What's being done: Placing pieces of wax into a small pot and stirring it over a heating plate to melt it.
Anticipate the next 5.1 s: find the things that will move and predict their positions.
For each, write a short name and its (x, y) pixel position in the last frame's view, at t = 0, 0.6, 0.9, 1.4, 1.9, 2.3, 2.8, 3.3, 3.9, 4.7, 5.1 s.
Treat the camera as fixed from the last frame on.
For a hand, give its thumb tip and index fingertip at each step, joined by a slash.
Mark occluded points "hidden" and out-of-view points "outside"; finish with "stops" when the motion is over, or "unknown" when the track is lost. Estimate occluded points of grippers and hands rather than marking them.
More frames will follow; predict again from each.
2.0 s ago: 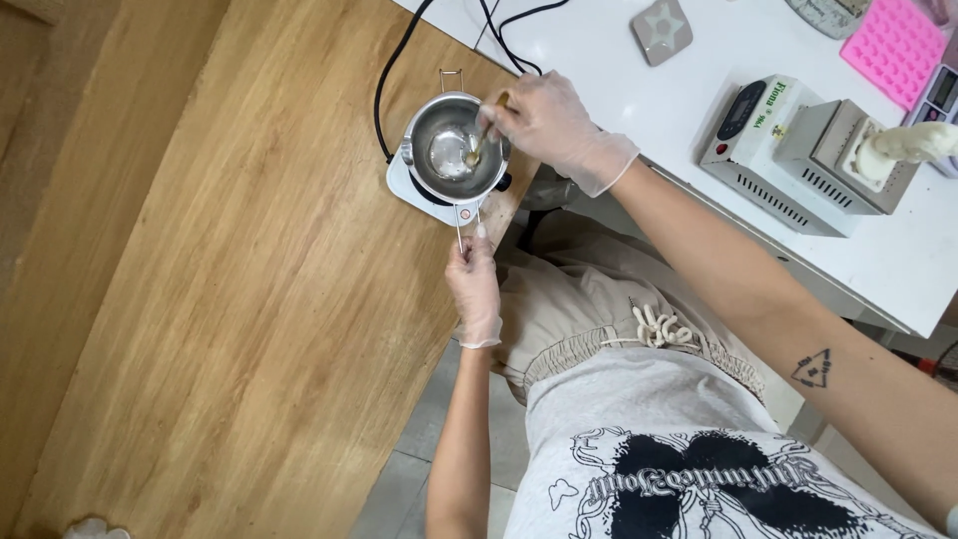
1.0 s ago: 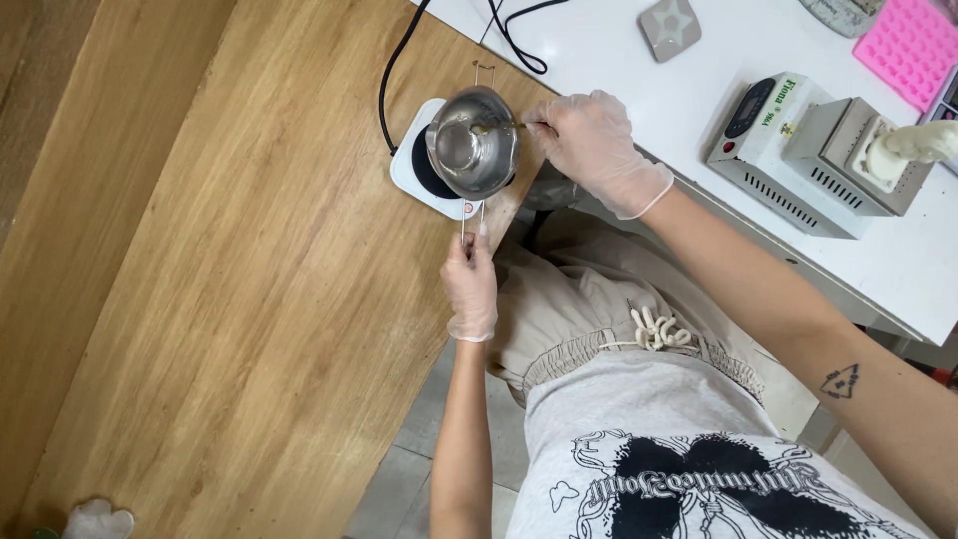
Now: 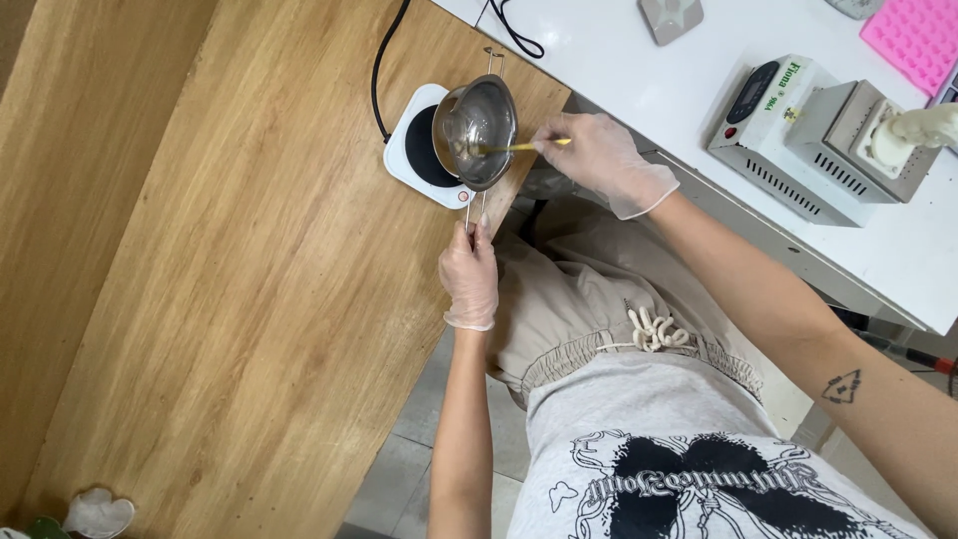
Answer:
small steel melting pot with wire handle: (476, 133) (477, 134) (475, 134) (480, 136) (476, 136) (475, 136) (474, 136) (467, 148) (472, 148) (452, 140) (461, 137)
thin gold stirring spoon: (516, 147) (513, 152) (517, 148) (513, 164) (509, 168) (495, 173) (508, 162) (504, 162) (504, 181) (492, 120) (491, 110)
left hand: (485, 222)/(480, 240) (486, 226)/(482, 240) (486, 228)/(482, 240) (490, 229)/(486, 241) (490, 224)/(485, 243) (491, 225)/(485, 243) (491, 224)/(489, 244) (491, 229)/(496, 254) (490, 231)/(493, 249) (473, 225)/(482, 256) (471, 225)/(476, 255)
right hand: (542, 149)/(539, 144) (540, 155)/(540, 152) (542, 152)/(540, 151) (538, 168)/(538, 170) (519, 173)/(531, 181) (509, 183)/(508, 178) (519, 174)/(530, 176) (525, 173)/(538, 173) (523, 188)/(533, 186) (511, 115)/(517, 122) (507, 106)/(518, 99)

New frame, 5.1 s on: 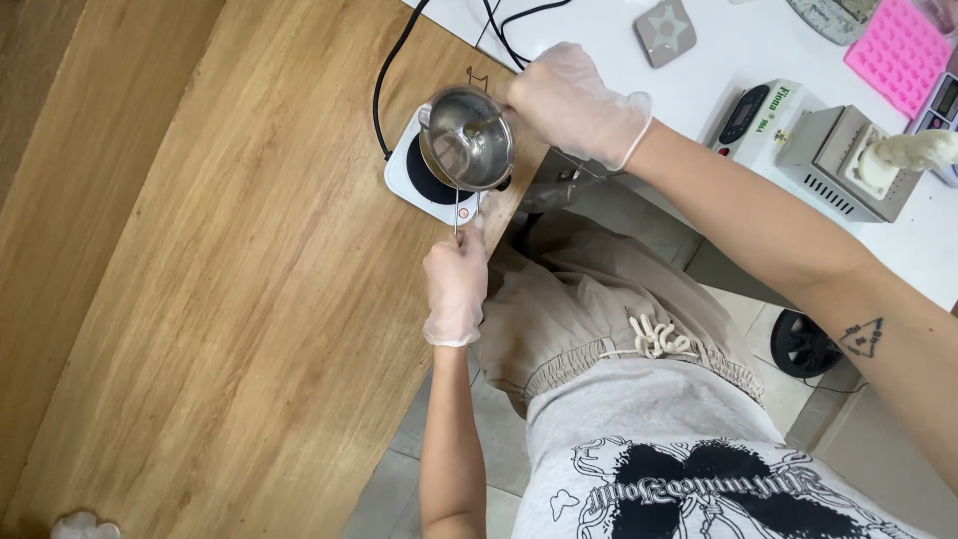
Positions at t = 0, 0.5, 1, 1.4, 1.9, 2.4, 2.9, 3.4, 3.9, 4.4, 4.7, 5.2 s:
thin gold stirring spoon: (495, 115) (510, 137) (496, 109) (505, 139) (505, 142) (505, 149) (507, 163) (499, 170) (505, 162) (501, 174) (498, 178) (509, 170)
left hand: (475, 229)/(479, 259) (475, 239)/(473, 262) (472, 229)/(469, 262) (466, 232)/(461, 264) (461, 237)/(460, 268) (466, 244)/(469, 266) (475, 243)/(473, 258) stops
right hand: (511, 112)/(522, 104) (528, 127)/(529, 126) (522, 111)/(512, 104) (530, 132)/(528, 128) (532, 135)/(527, 137) (530, 152)/(525, 146) (531, 171)/(538, 168) (521, 184)/(527, 178) (533, 164)/(531, 162) (521, 183)/(522, 177) (518, 193)/(522, 186) (531, 179)/(533, 174)

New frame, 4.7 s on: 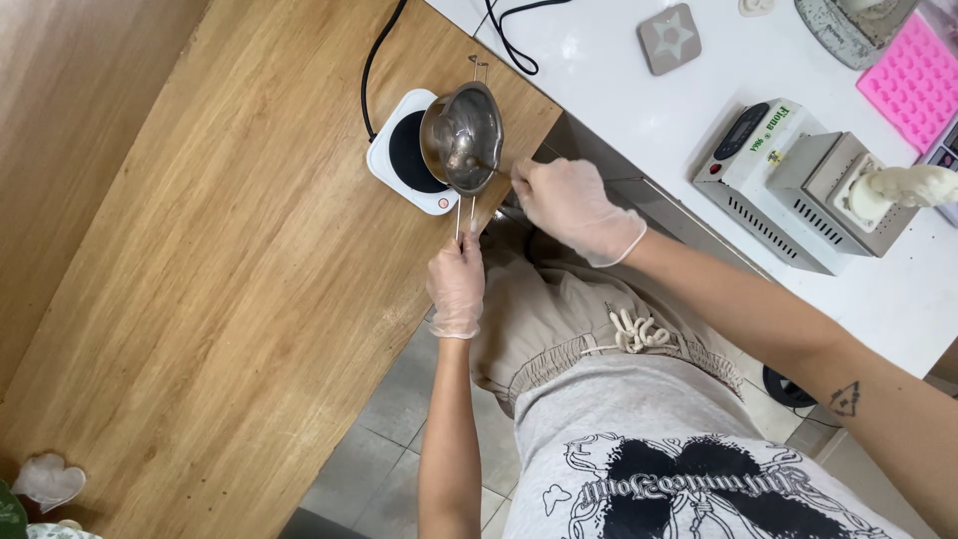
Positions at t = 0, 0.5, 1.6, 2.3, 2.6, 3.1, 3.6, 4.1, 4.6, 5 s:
small steel melting pot with wire handle: (461, 139) (470, 141) (437, 146) (435, 149) (441, 147) (439, 147) (436, 144) (439, 140) (444, 145) (446, 146)
thin gold stirring spoon: (501, 172) (512, 165) (482, 134) (476, 126) (490, 140) (504, 157) (506, 158) (508, 151) (481, 112) (469, 101)
left hand: (474, 235)/(472, 247) (475, 241)/(474, 246) (452, 227)/(458, 257) stops
right hand: (520, 187)/(524, 182) (534, 174)/(536, 171) (501, 138)/(505, 136) (490, 116)/(499, 124) (499, 144)/(506, 140) (519, 152)/(531, 157) (521, 151)/(529, 156) (518, 147)/(521, 148) (490, 110)/(506, 119) (485, 93)/(503, 107)

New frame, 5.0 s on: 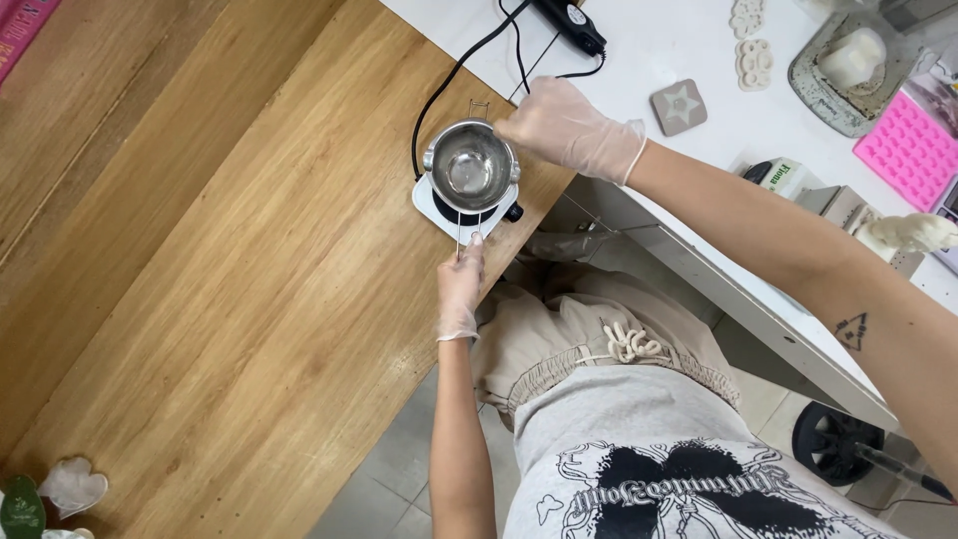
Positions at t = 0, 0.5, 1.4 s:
thin gold stirring spoon: (493, 127) (501, 134) (510, 160)
right hand: (507, 121)/(522, 134) (528, 138)/(512, 133) (522, 165)/(528, 167)

